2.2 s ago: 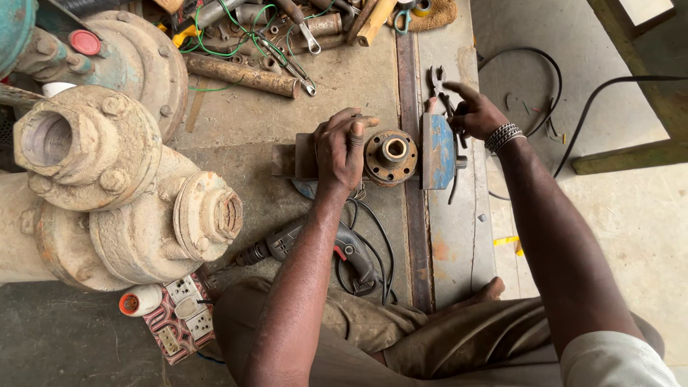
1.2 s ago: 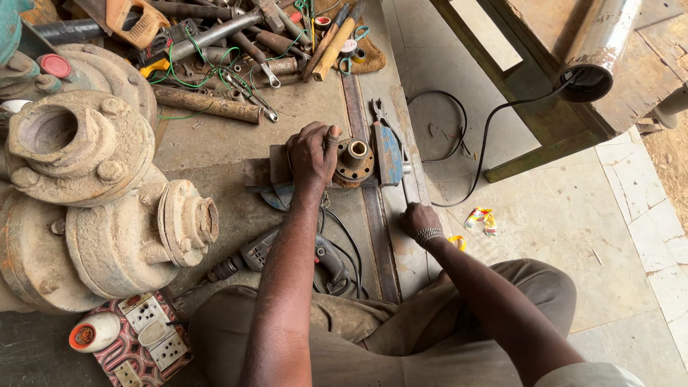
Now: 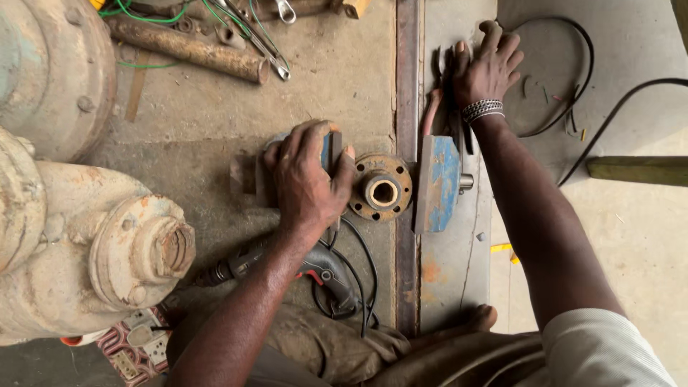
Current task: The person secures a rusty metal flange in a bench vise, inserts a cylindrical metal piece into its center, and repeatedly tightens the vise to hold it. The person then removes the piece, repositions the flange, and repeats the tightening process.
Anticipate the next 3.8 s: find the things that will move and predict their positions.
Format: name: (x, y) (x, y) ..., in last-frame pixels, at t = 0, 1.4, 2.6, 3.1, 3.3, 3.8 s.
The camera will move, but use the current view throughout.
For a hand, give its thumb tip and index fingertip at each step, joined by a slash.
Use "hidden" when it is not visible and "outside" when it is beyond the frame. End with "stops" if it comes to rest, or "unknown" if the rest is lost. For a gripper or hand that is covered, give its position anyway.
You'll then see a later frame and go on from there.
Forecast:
metal vise handle bar: (467, 131) (474, 209) (471, 176) (465, 190) (464, 201) (463, 201)
left hand: (350, 153)/(332, 126) (370, 117)/(350, 91) (358, 125)/(340, 98) (369, 113)/(349, 87) (372, 115)/(350, 89) (364, 115)/(340, 86)
right hand: (460, 45)/(485, 21) (464, 239)/(475, 217) (462, 158)/(457, 175) (444, 201)/(441, 221) (450, 218)/(446, 238) (457, 214)/(466, 219)

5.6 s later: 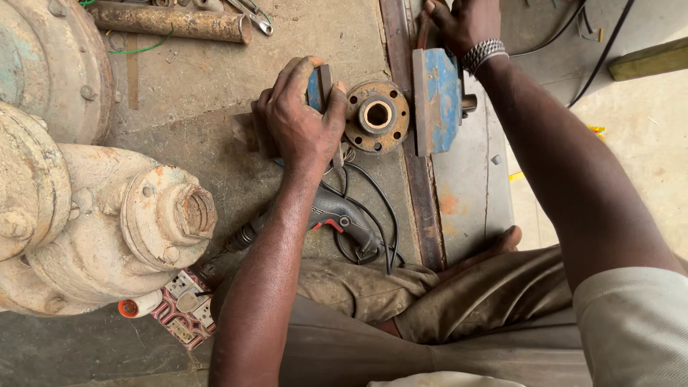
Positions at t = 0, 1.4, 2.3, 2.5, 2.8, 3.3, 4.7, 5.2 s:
metal vise handle bar: (462, 75) (465, 136) (459, 73) (464, 85) (486, 77) (469, 104) (486, 112) (469, 58)
left hand: (340, 89)/(318, 64) (347, 53)/(320, 25) (340, 80)/(318, 51) (340, 86)/(320, 58) (334, 60)/(325, 47) (331, 35)/(327, 30) (342, 53)/(329, 37) (340, 65)/(328, 51)
right hand: outside (461, 164)/(455, 183) outside outside (472, 35)/(480, 62) (457, 117)/(460, 132) (493, 128)/(515, 136) outside

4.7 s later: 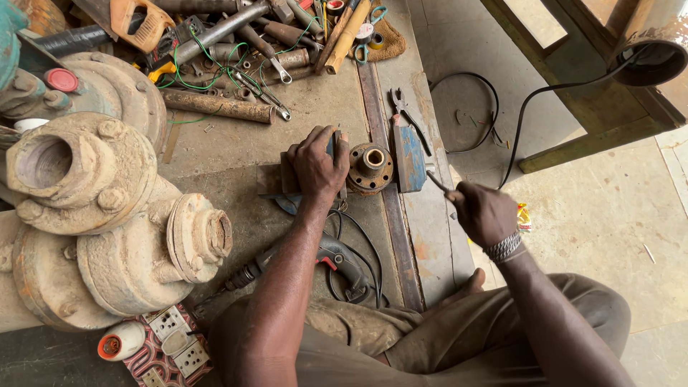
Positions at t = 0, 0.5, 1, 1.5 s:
metal vise handle bar: (441, 185) (425, 155) (435, 173) (427, 176)
left hand: (344, 137)/(334, 129) (344, 142)/(333, 136) (337, 130)/(331, 130) (335, 124)/(330, 122)
right hand: (447, 194)/(463, 203) (400, 98)/(416, 114) (429, 146)/(427, 178) (415, 166)/(411, 186)

